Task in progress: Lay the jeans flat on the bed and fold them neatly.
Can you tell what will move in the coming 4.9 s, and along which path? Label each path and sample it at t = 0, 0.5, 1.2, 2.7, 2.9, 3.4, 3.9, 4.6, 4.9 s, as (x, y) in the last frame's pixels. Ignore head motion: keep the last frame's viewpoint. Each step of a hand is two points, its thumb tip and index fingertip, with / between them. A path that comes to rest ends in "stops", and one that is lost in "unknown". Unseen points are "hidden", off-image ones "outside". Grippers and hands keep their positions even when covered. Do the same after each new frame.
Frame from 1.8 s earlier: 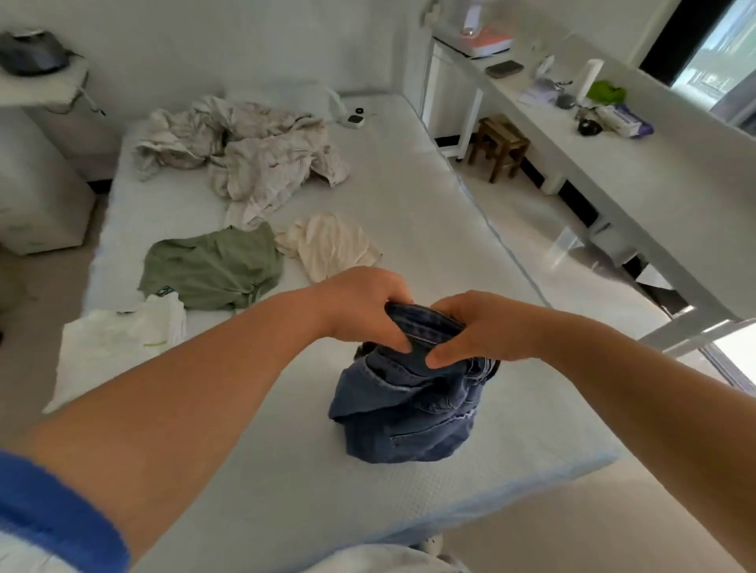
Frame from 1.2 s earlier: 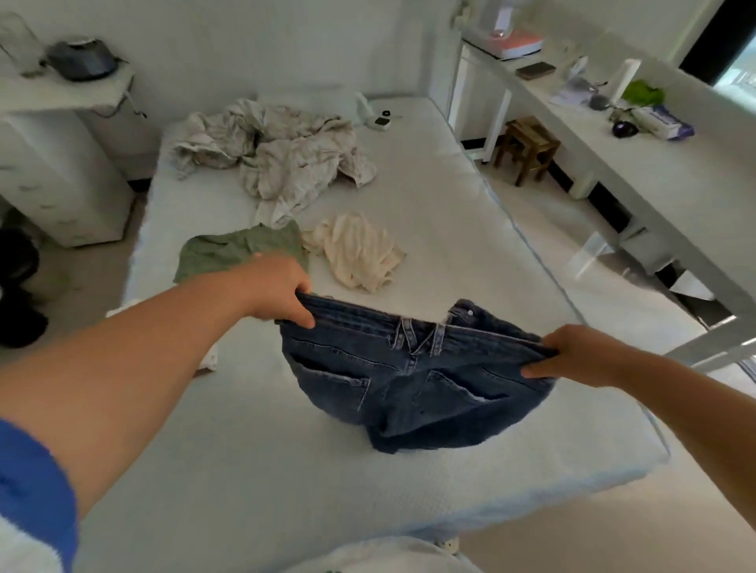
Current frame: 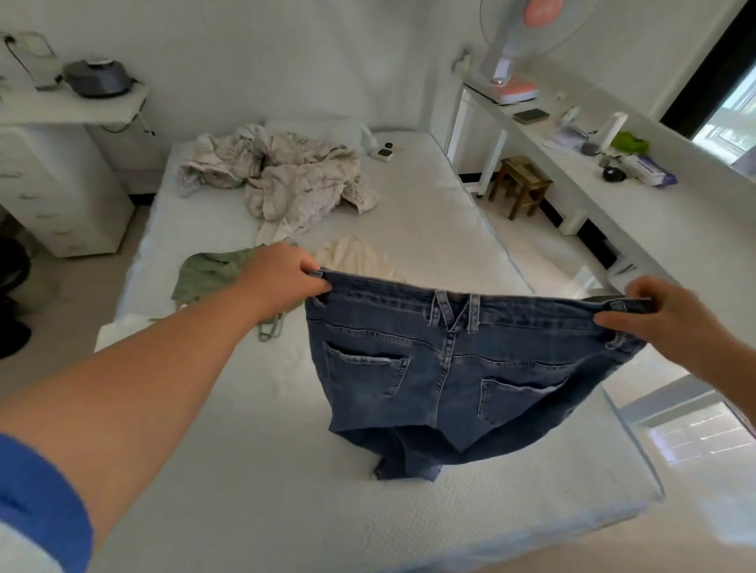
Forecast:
blue denim jeans: (443, 390) (549, 441) outside (358, 406) (337, 417) (316, 421) (331, 433) stops
left hand: (328, 285)/(313, 291) (423, 375)/(419, 372) (742, 197)/outside (261, 366)/(263, 365) (238, 372)/(245, 373) (229, 427)/(229, 424) (268, 482)/(265, 492) (242, 486)/(241, 489) (240, 508)/(233, 506)
right hand: (589, 318)/(614, 311) (689, 398)/(698, 394) outside (258, 498)/(265, 490) (225, 511)/(232, 504) (271, 484)/(269, 486) (267, 528)/(283, 511) (275, 543)/(281, 509) (282, 540)/(283, 532)

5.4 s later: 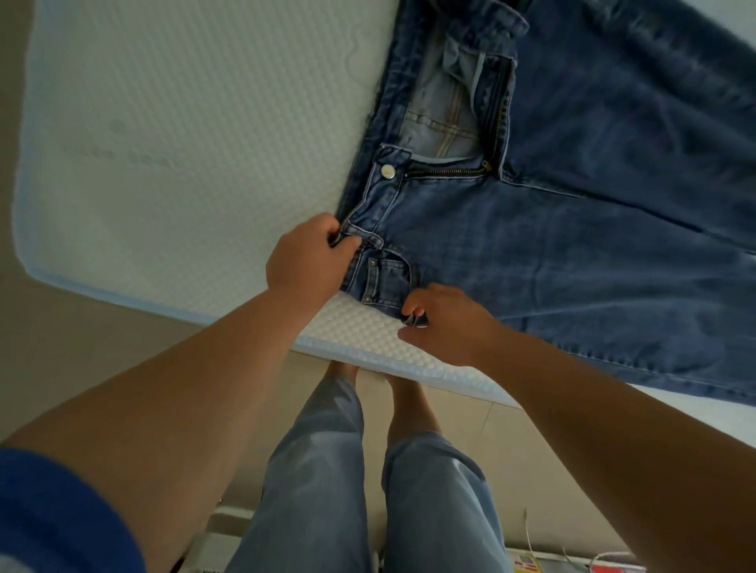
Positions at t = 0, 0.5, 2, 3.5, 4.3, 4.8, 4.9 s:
blue denim jeans: (608, 207) (636, 187) (588, 173) (747, 180) (755, 269) outside outside
left hand: (356, 231)/(340, 243) (396, 222)/(364, 211) (448, 40)/(445, 71) (514, 111)/(500, 96) outside outside outside
right hand: (398, 324)/(399, 304) (463, 188)/(466, 180) (499, 35)/(502, 24) (610, 147)/(625, 127) outside outside outside

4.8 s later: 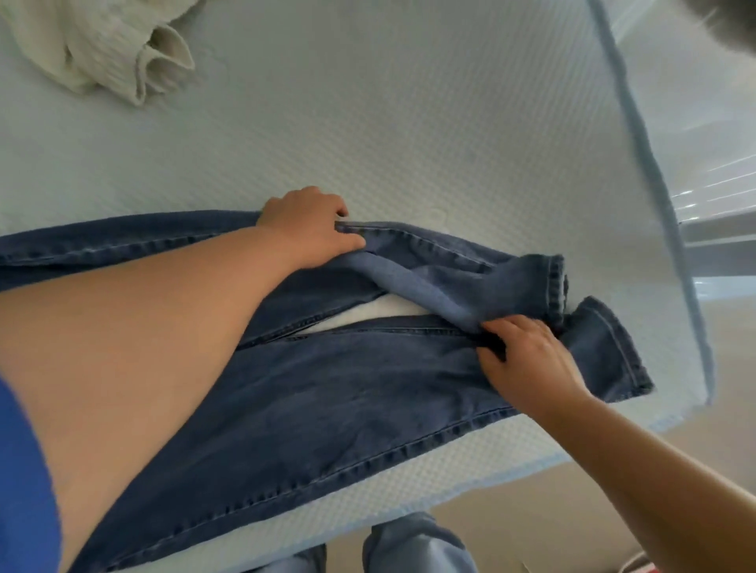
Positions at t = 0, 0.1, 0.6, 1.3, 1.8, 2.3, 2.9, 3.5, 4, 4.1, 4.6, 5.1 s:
blue denim jeans: (295, 360) (302, 360) (306, 364) (309, 288) (278, 307) (239, 316) (216, 330) (158, 349) (158, 349) (158, 349) (321, 287) (349, 266)
left hand: (365, 234)/(347, 210) (381, 242)/(367, 221) (390, 190)/(391, 195) (394, 146)/(371, 130) (344, 157)/(320, 158) (272, 170)/(240, 138) (130, 194)/(121, 180) (141, 250)/(142, 231) (255, 373)/(275, 340) (313, 374)/(326, 331) (564, 350)/(550, 314) (575, 321)/(569, 322)
right hand: (477, 342)/(477, 318) (487, 331)/(480, 337) (532, 285)/(545, 281) (533, 175)/(552, 181) (544, 181)/(558, 184) (551, 164)/(583, 134) (270, 155)/(276, 129) (251, 201)/(257, 166) (471, 444)/(482, 441) (510, 451)/(524, 445) (598, 395)/(602, 388) (606, 398)/(607, 413)

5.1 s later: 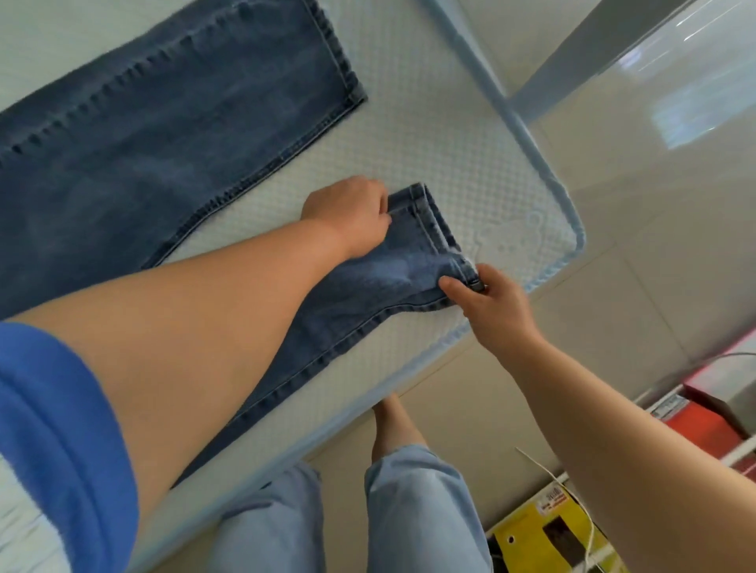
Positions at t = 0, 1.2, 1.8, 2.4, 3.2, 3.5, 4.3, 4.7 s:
blue denim jeans: (118, 230) (97, 368) (97, 368) (41, 396) outside outside outside outside
left hand: (388, 206)/(381, 209) (273, 354)/(278, 340) (107, 568)/(86, 528) (20, 570)/outside outside outside outside outside
right hand: (437, 275)/(448, 289) (367, 357)/(354, 323) (271, 420)/(253, 392) (216, 465)/(222, 452) (54, 401)/(44, 401) outside outside outside

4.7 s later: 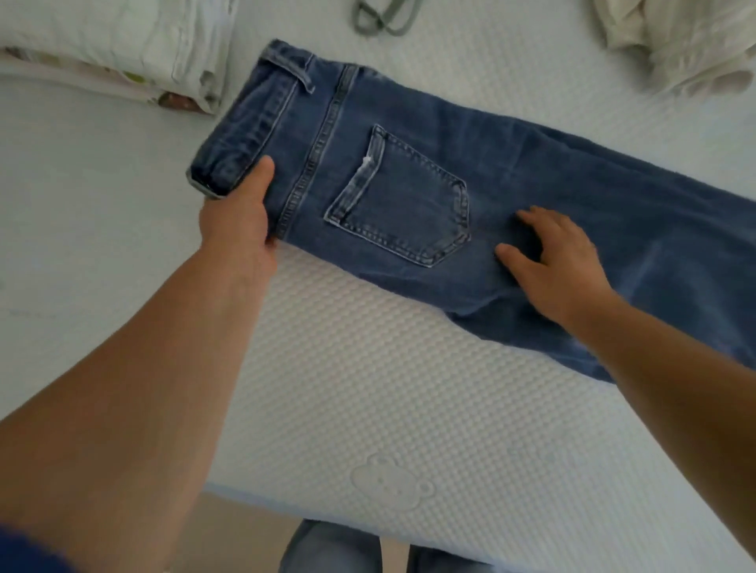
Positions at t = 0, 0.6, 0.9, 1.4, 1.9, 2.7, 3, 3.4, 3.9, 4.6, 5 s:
blue denim jeans: (579, 219) (598, 257) (595, 252) (597, 252) (598, 265) (610, 276) (620, 280) (634, 289) (642, 279) (603, 253) (644, 271)
left hand: (272, 157)/(256, 165) (430, 257)/(420, 212) (455, 258)/(427, 185) (451, 257)/(427, 185) (445, 257)/(424, 183) (453, 216)/(428, 189) (551, 170)/(559, 131) (542, 146)/(543, 140) (559, 149)/(553, 135) (588, 365)/(596, 322) outside
right hand: (498, 244)/(518, 207) (577, 329)/(580, 324) (575, 317)/(594, 309) (484, 328)/(483, 324) (465, 353)/(480, 359) (575, 370)/(576, 378) (751, 265)/outside (748, 299)/outside outside outside outside

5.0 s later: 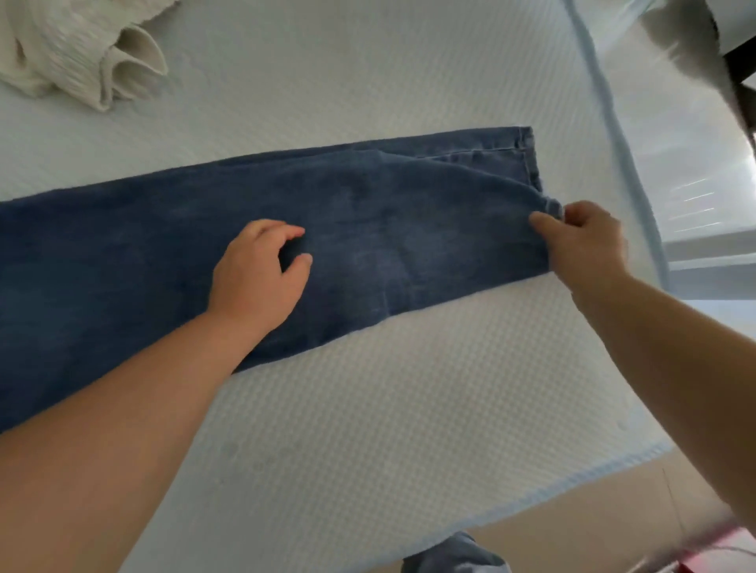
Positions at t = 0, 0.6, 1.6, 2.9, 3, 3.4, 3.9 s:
blue denim jeans: (189, 260) (337, 262) (356, 276) (404, 289) (404, 293) (244, 257) (244, 257)
left hand: (306, 253)/(298, 228) (514, 165)/(491, 163) (524, 162)/(515, 160) (561, 170)/(559, 165) (557, 180)/(557, 173) (443, 217)/(438, 202) (219, 361)/(159, 300)
right hand: (531, 211)/(539, 225) (545, 216)/(560, 189) (547, 247)/(535, 242) (573, 273)/(587, 274) (572, 284)/(598, 286) (579, 278)/(604, 256) (314, 348)/(324, 285)

